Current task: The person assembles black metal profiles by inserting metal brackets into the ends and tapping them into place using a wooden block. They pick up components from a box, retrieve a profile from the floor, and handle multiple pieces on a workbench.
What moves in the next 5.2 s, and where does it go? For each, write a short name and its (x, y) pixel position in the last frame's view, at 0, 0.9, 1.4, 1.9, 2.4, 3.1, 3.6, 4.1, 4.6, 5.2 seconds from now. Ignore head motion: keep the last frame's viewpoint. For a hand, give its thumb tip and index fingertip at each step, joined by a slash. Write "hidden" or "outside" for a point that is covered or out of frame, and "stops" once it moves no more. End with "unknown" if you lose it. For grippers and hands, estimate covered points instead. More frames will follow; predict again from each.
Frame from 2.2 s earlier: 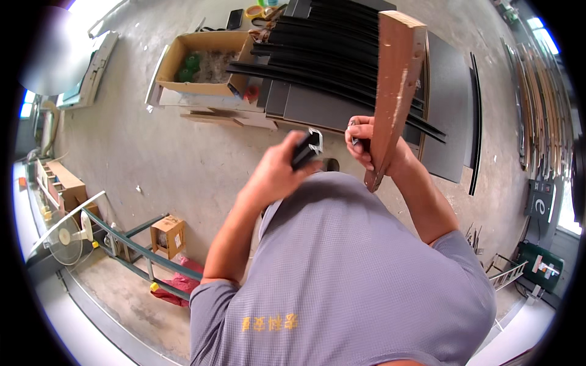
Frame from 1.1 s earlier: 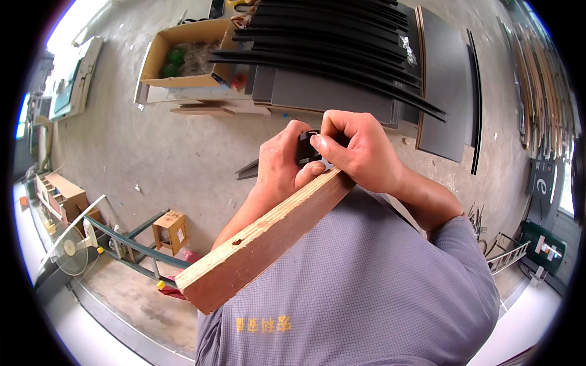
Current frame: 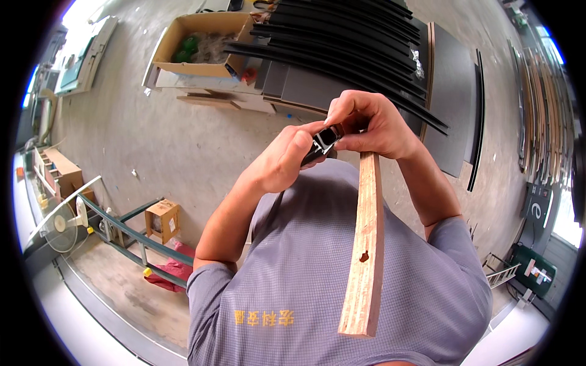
brown wooden block: (366, 247) (351, 246) (335, 242) (373, 212) (328, 124) (352, 81) (325, 103) (364, 78) (438, 85) (454, 78)
long black metal profile: (311, 153) (311, 152) (313, 154) (306, 139) (287, 138) (292, 135) (299, 130) (300, 124) (300, 125) (245, 163)
small metal bracket: (333, 134) (330, 133) (330, 135) (312, 129) (311, 122) (309, 111) (309, 105) (309, 99) (311, 101) (324, 105)
left hand: (304, 128)/(326, 152) (311, 126)/(313, 159) (318, 132)/(310, 159) (307, 131)/(298, 153) (286, 129)/(283, 146) (315, 122)/(296, 121) (316, 115)/(301, 115) (314, 111)/(298, 112) (319, 116)/(293, 117) (311, 122)/(300, 100)
right hand: (334, 147)/(329, 127) (333, 151)/(329, 128) (332, 150)/(328, 131) (348, 121)/(336, 111) (362, 161)/(360, 107) (352, 148)/(354, 95) (343, 149)/(352, 92) (351, 139)/(356, 93) (398, 128)/(395, 110) (405, 128)/(405, 88)

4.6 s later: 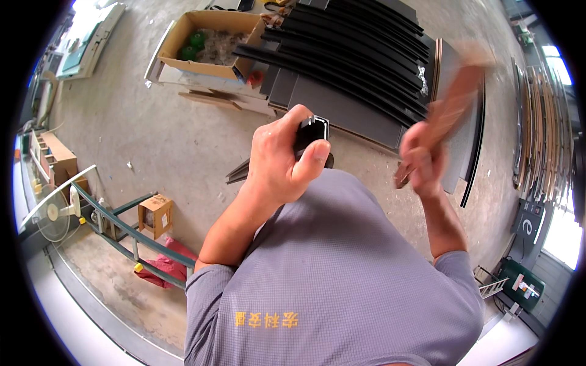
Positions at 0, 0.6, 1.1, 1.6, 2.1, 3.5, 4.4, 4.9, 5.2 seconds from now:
brown wooden block: (446, 114) (461, 106) (384, 101) (376, 116) (438, 151) (453, 194) (478, 153) stops
long black metal profile: (305, 137) (246, 170) (242, 176) (237, 175) (280, 118) (462, 131) stops
left hand: (334, 143)/(305, 138) (320, 141)/(311, 119) (318, 145)/(313, 124) (319, 146)/(314, 127) (368, 177)/(370, 167) (437, 189)/(448, 189) (224, 49)/(223, 43) (221, 25)/(222, 27) (213, 19)/(212, 22)
right hand: (403, 153)/(402, 135) (408, 151)/(412, 113) (390, 154)/(389, 120) (379, 161)/(386, 124) (414, 157)/(414, 159) (432, 200)/(438, 197) (426, 147)/(434, 139) (384, 142)/(389, 131) (363, 103)/(364, 96)

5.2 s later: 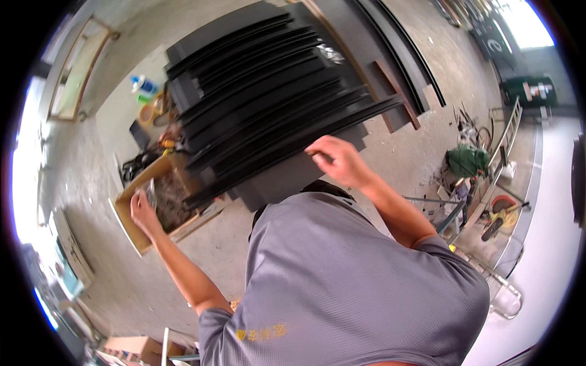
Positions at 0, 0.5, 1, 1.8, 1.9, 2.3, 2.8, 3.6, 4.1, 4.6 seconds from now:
small clear plastic bag: (149, 194) (166, 181) (175, 188) (355, 51) (357, 53) (362, 53) (357, 70) (357, 74) (348, 67) (352, 61)
crumpled clear plastic bag: (330, 54) (326, 52) (326, 50) (363, 36) (361, 38) (374, 35) (346, 74) stops
left hand: (141, 193)/(142, 192) (169, 177)/(171, 175) (183, 173)/(173, 169) (374, 50)/(368, 48) (374, 51)/(367, 50) (371, 50)/(369, 51) (374, 54)/(372, 48) (375, 52)/(374, 55) (359, 36)/(356, 35) (364, 49)/(363, 37)
right hand: (317, 157)/(311, 150) (349, 61)/(344, 60) (332, 59)/(331, 54) (383, 62)/(383, 46) (383, 62)/(383, 48) (389, 50)/(385, 50) (380, 57)/(374, 53) (377, 61)/(375, 68) (373, 50)/(369, 56) (369, 55)/(361, 52)

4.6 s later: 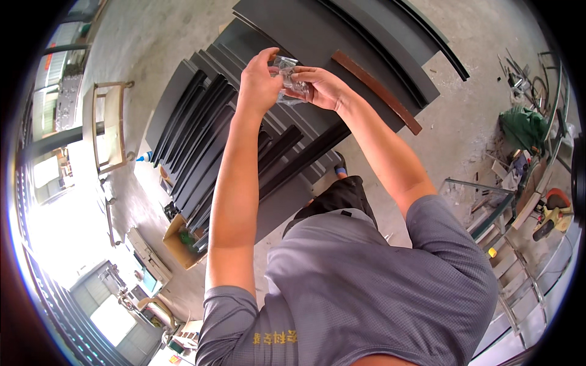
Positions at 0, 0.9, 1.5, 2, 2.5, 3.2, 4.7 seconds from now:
long black metal profile: (279, 176) (279, 176) (279, 176) (257, 178) (244, 276) (257, 274) (261, 262)
small clear plastic bag: (291, 78) (286, 68) (317, 118) stops
small metal bracket: hidden (326, 64) (383, 108) (344, 134) (266, 199) (262, 196) (257, 198)
small metal bracket: hidden (329, 70) (385, 114) (347, 141) (263, 205) (256, 208) hidden
left hand: (279, 72)/(275, 51) (272, 65)/(272, 60) (350, 134)/(342, 102) (274, 193)/(250, 157) (236, 299)/(211, 270) (237, 310)/(217, 284) (244, 295)/(227, 281)
right hand: (293, 72)/(283, 73) (327, 63)/(321, 63) (383, 97)/(372, 98) (345, 129)/(330, 123) (269, 202)/(259, 195) (268, 200)/(267, 195) (262, 201)/(254, 194)

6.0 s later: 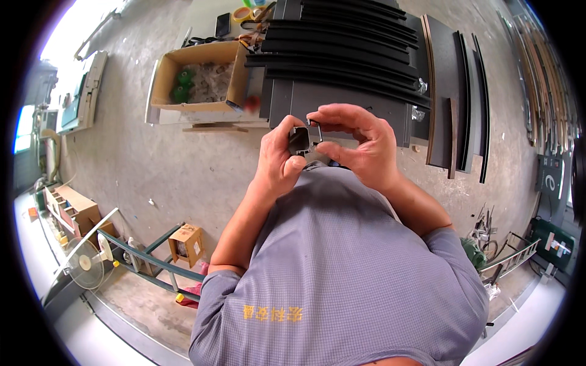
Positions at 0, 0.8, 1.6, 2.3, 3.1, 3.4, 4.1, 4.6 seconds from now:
brown wooden block: (453, 137) (453, 137) (453, 137) (449, 134) (311, 60) (352, 80) (359, 89) (338, 81)
long black metal profile: (298, 142) (302, 141) (298, 141) (296, 137) (311, 138) (309, 145) (320, 141) (319, 140)
small metal bracket: (316, 132) (315, 137) (312, 139) (302, 129) (323, 135) (324, 141) (331, 139) (330, 138)
left hand: (307, 161)/(300, 135) (324, 159)/(302, 134) (311, 148)/(303, 135) (302, 130)/(294, 142) (326, 138)/(304, 142) (317, 159)/(302, 143) (334, 152)/(312, 140) (332, 151)/(313, 139)
right hand: (316, 152)/(317, 113) (316, 155)/(321, 99) (315, 155)/(310, 113) (445, 157)/(451, 156) (323, 155)/(327, 126) (325, 160)/(322, 127) (335, 160)/(327, 127) (334, 158)/(329, 127)

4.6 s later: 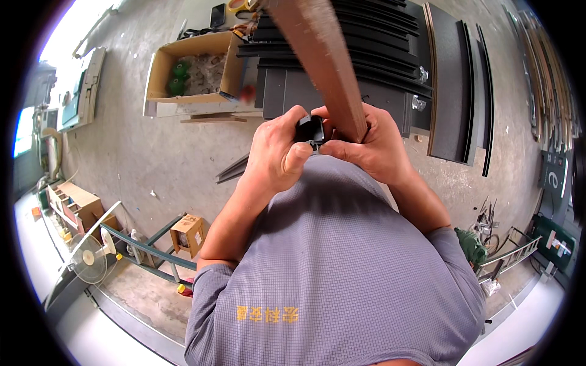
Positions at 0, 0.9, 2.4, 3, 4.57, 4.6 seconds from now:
brown wooden block: (327, 69) (323, 67) (378, 67) (344, 64) (406, 53) (406, 53)
small metal bracket: (318, 129) (317, 131) (323, 141) (321, 137) (315, 134) (315, 134)
left hand: (315, 145)/(302, 130) (332, 153)/(301, 133) (321, 173)/(305, 133) (334, 155)/(303, 135) stops
right hand: (322, 151)/(317, 117) (321, 153)/(326, 124) (322, 163)/(328, 127) (322, 163)/(326, 129) (318, 156)/(315, 118) (318, 156)/(316, 118)

